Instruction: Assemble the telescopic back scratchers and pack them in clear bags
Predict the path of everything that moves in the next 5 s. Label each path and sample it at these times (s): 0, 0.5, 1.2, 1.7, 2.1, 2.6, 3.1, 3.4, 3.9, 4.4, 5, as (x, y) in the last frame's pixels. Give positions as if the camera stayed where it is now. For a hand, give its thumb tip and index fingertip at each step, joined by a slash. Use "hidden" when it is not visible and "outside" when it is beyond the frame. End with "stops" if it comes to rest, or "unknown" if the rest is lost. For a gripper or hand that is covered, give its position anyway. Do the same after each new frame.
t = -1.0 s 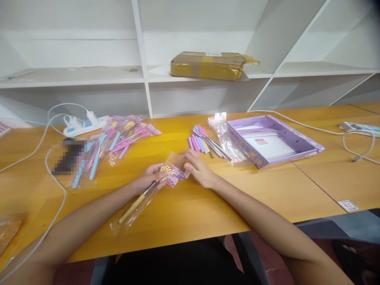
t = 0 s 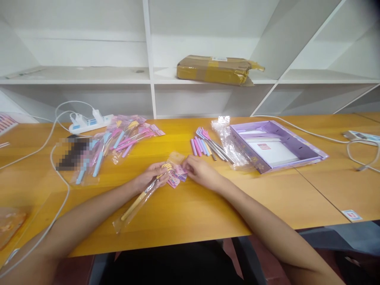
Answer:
yellow-claw metal back scratcher: (157, 179) (176, 165) (174, 174) (175, 168) (195, 180) (194, 189) (190, 185) (215, 164) (221, 140) (216, 141) (215, 154)
yellow handle grip: (134, 207) (155, 192) (142, 194) (146, 196) (152, 189) (158, 181) (164, 175) (135, 149) (160, 150) (189, 145) (189, 145)
clear plastic bag: (147, 195) (177, 163) (288, 47) (230, 137) (225, 145) hidden hidden hidden hidden hidden hidden
left hand: (168, 168)/(173, 171) (168, 190)/(174, 190) (170, 185)/(167, 190) (174, 181)/(179, 183) (172, 193)/(175, 190) (165, 183)/(166, 186) (162, 166)/(157, 175) (134, 150)/(131, 155) (159, 156)/(161, 148) (188, 147)/(186, 140) (140, 138)/(139, 132)
right hand: (188, 171)/(188, 171) (194, 142)/(199, 155) (271, 82)/(278, 83) (230, 124)/(230, 121) (170, 182)/(178, 189) (171, 184)/(184, 192) (172, 179)/(182, 189) (207, 156)/(211, 172) (216, 138)/(218, 139) (213, 139)/(212, 140) (214, 140)/(214, 140)

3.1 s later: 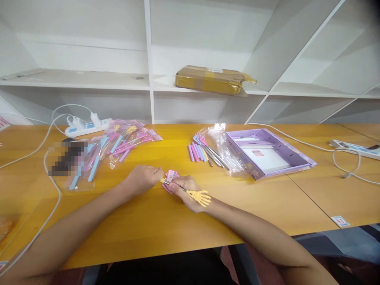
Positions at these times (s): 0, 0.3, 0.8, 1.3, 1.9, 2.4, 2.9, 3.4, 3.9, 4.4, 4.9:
yellow-claw metal back scratcher: (188, 192) (213, 170) (218, 146) (212, 147) (212, 160) (212, 161) (213, 167) stops
yellow handle grip: (162, 180) (133, 154) (158, 155) (187, 152) stops
pink-claw metal back scratcher: hidden hidden hidden hidden (141, 138) (143, 145) (181, 168) (165, 175) (165, 171) (164, 166) (182, 164)
pink handle grip: hidden hidden hidden hidden hidden hidden hidden (140, 196) (142, 189) (144, 181) (160, 179)
clear plastic bag: hidden hidden hidden hidden hidden (147, 145) (186, 168) (154, 185) (153, 186) (166, 164) (230, 130)
pink header card: hidden hidden hidden hidden (156, 137) (164, 142) (202, 166) (188, 158) (188, 163) (176, 181) hidden
left hand: (160, 172)/(154, 181) (132, 155)/(129, 160) (157, 161)/(159, 153) (185, 153)/(184, 145) (138, 143)/(138, 137) (144, 147)/(145, 146) (184, 180)/(180, 166) (180, 173)/(185, 166) unknown
right hand: (170, 185)/(180, 196) (205, 163)/(208, 178) (213, 145)/(215, 146) (210, 145)/(209, 146) (211, 146)/(211, 147) (204, 149)/(203, 148) (181, 171)/(181, 162) (186, 163)/(196, 148) (193, 158)/(192, 161) (181, 167)/(176, 166) (210, 133)/(207, 137)

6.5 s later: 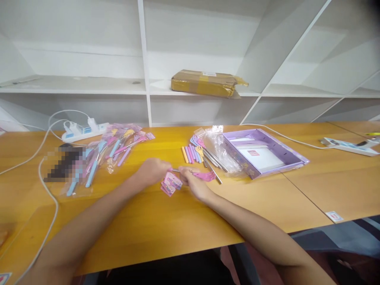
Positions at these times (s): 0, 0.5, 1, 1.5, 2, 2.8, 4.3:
pink-claw metal back scratcher: (191, 173) (232, 137) (209, 155) (208, 159) (206, 157) (210, 153) hidden
pink handle grip: hidden (133, 142) (162, 155) (179, 154) stops
pink-claw metal back scratcher: hidden hidden hidden (136, 140) (149, 149) (177, 166) (157, 168)
clear plastic bag: hidden hidden hidden hidden hidden (180, 165) (149, 173)
pink header card: hidden hidden hidden (151, 137) (165, 143) (196, 158) (190, 156)
left hand: (159, 167)/(159, 171) (137, 147)/(135, 145) (162, 156)/(162, 145) (134, 148)/(136, 141) unknown
right hand: (182, 165)/(192, 178) (225, 137)/(230, 143) (206, 151)/(207, 151) (203, 152)/(205, 152) (203, 151)/(202, 152) (191, 162)/(189, 154) (193, 156)/(193, 161)

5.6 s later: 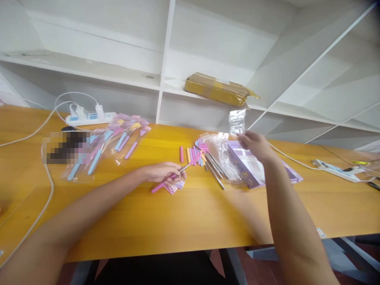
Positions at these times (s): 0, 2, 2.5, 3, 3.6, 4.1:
pink-claw metal back scratcher: (189, 164) (256, 139) (215, 164) (214, 163) (217, 162) (220, 161)
pink handle grip: (160, 186) (185, 159) stops
clear plastic bag: (237, 131) (224, 155) hidden hidden hidden hidden
purple-claw metal back scratcher: hidden hidden hidden hidden (181, 153) (170, 184)
purple handle grip: (131, 150) (131, 150) (131, 150) (131, 150) (137, 176) (145, 207)
clear plastic bag: hidden hidden hidden (132, 143) (181, 154) (159, 194)
pink header card: hidden hidden hidden hidden (197, 146) (191, 166)
left hand: (183, 178)/(185, 179) (166, 145)/(162, 137) (138, 131)/(135, 133) (142, 144)/(137, 142) (166, 163)/(172, 161) (188, 177)/(184, 172)
right hand: (239, 135)/(241, 138) (244, 145)/(251, 150) (212, 158)/(215, 160) (214, 156)/(215, 159) (209, 153)/(203, 146) (186, 169)/(188, 160)

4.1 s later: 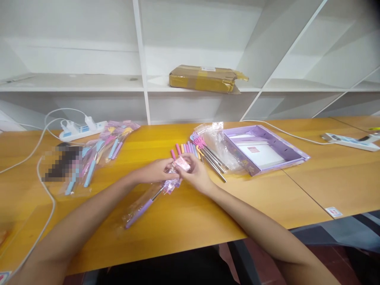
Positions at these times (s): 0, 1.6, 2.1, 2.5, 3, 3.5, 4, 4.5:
purple-claw metal back scratcher: (163, 185) (172, 179) (177, 171) (170, 160) (190, 169) (203, 182) (198, 180) (230, 163)
purple handle grip: (139, 213) (147, 199) (146, 183) (139, 181) hidden hidden hidden (140, 140)
clear plastic bag: (150, 199) (187, 163) (322, 108) (214, 135) (210, 146) hidden hidden hidden
pink header card: (182, 164) (173, 186) hidden hidden hidden hidden hidden hidden
left hand: (180, 176)/(177, 172) (176, 191)/(174, 191) (172, 178)/(171, 183) (170, 169)/(173, 170) (176, 177)/(177, 179) (170, 178)/(171, 180) (166, 163)/(161, 170) (140, 144)/(139, 147)
right hand: (177, 168)/(179, 158) (218, 140)/(213, 147) (295, 119)/(291, 118) (220, 137)/(223, 131) (179, 169)/(187, 179) (179, 175)/(190, 187) (179, 171)/(188, 183) (218, 155)/(224, 170)

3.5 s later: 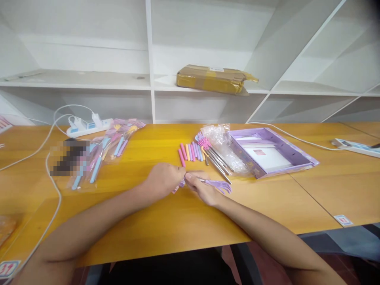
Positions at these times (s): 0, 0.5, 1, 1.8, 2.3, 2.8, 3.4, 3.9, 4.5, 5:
purple-claw metal back scratcher: (209, 182) (204, 180) (238, 165) (219, 161) (217, 159) (217, 158) (217, 156) hidden hidden hidden
purple handle grip: hidden hidden (152, 137) (174, 156) stops
bagged blue back scratcher: hidden hidden hidden hidden (106, 152) (158, 148) (162, 178) (157, 186) (157, 195) (157, 195)
left hand: (175, 177)/(176, 179) (170, 161)/(166, 168) (145, 142)/(145, 145) (135, 138)/(134, 132) (126, 144)/(123, 137) (150, 156)/(155, 148) (180, 158)/(181, 175) (183, 184)/(187, 180) stops
right hand: (185, 174)/(196, 187) (185, 170)/(193, 183) (226, 156)/(231, 172) (214, 150)/(213, 149) (215, 149)/(213, 149) (204, 152)/(205, 142) (186, 168)/(186, 169) (195, 162)/(192, 159) (194, 167)/(191, 162) (198, 163)/(194, 161)

